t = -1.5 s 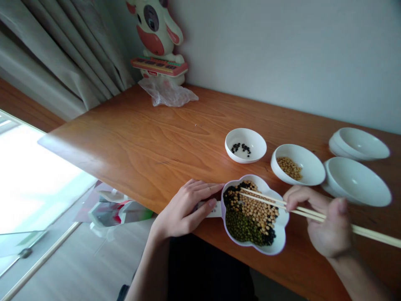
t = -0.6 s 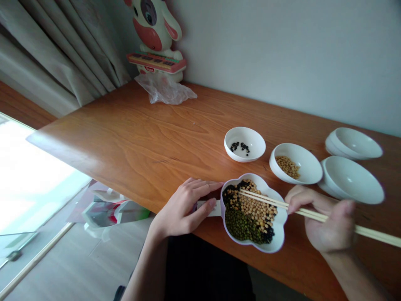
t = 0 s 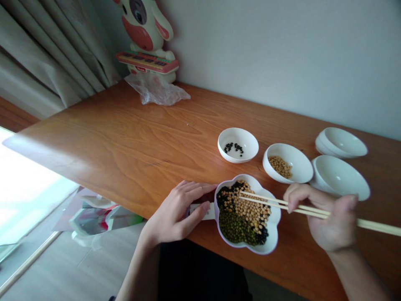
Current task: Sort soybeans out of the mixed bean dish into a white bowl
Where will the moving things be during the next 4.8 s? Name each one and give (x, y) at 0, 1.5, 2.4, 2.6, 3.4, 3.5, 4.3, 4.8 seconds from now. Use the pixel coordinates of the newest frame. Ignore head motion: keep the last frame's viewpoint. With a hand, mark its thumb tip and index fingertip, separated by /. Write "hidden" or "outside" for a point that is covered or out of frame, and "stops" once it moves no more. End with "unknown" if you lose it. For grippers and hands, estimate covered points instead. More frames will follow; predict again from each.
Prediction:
pair of wooden chopsticks: (316, 213) (314, 212) (315, 211) (315, 211) (314, 211) (318, 211) (386, 155) (332, 183)
right hand: (364, 199)/(294, 214) (358, 199)/(293, 215) (354, 194)/(292, 213) (349, 192)/(291, 213) (352, 193)/(293, 215) (366, 191)/(299, 214) (381, 109)/(344, 156) (280, 172)/(292, 198)

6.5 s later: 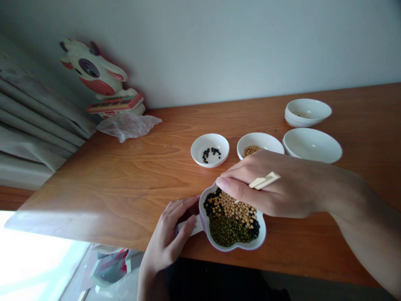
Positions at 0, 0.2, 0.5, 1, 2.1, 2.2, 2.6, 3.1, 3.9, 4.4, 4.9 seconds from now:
pair of wooden chopsticks: (257, 185) (255, 184) (258, 172) (337, 104) (259, 179) (260, 183) (254, 187) (253, 188) (258, 182) (257, 183) (260, 181)
right hand: (215, 191)/(251, 200) (212, 197)/(251, 198) (217, 175)/(253, 191) (293, 87)/(294, 127) (216, 183)/(253, 192) (215, 185)/(249, 195) (211, 188)/(243, 198) (210, 188)/(240, 198) (212, 182)/(247, 192) (216, 187)/(246, 194) (223, 192)/(252, 196)

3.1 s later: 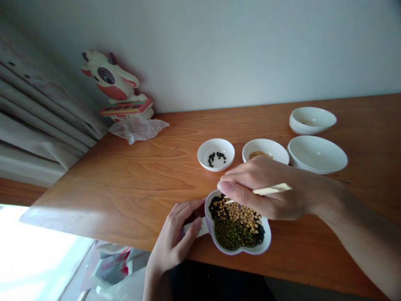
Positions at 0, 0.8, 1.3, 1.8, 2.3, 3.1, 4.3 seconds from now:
pair of wooden chopsticks: (259, 192) (265, 186) (264, 188) (266, 186) (269, 180) (268, 178) (293, 159)
right hand: (218, 191)/(247, 202) (221, 185)/(253, 196) (224, 190)/(252, 198) (230, 195)/(258, 200) (235, 185)/(254, 196) (234, 184)/(253, 196) (282, 139)/(277, 174)

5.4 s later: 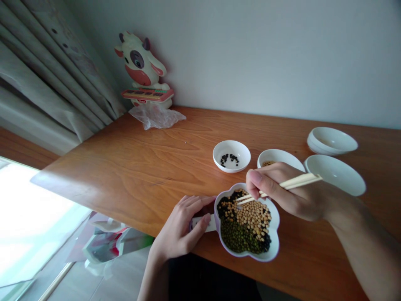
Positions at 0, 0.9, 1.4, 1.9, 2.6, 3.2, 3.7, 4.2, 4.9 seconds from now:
pair of wooden chopsticks: (281, 187) (286, 189) (290, 190) (282, 191) (281, 191) (283, 190) (288, 188) (293, 186) (290, 187)

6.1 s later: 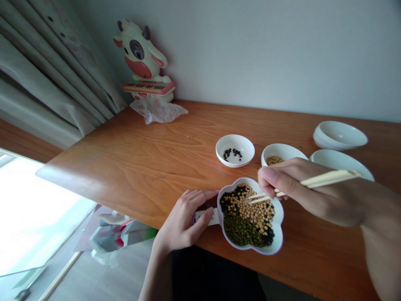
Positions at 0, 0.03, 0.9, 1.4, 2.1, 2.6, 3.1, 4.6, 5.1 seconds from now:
pair of wooden chopsticks: (303, 184) (301, 183) (298, 184) (338, 173) (297, 185) (295, 183) (362, 157) hidden hidden
right hand: (264, 180)/(270, 197) (264, 180)/(270, 196) (257, 179)/(270, 198) (308, 149)/(310, 187) (256, 180)/(277, 201) (254, 177)/(276, 200) (347, 128)/(335, 168) unknown

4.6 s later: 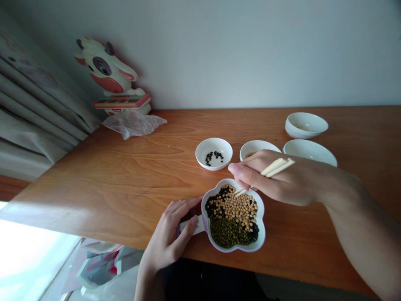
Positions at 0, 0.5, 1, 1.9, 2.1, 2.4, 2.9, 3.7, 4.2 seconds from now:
pair of wooden chopsticks: hidden hidden (261, 178) (303, 155) (315, 139) (324, 131) (284, 173) (261, 180) (261, 179)

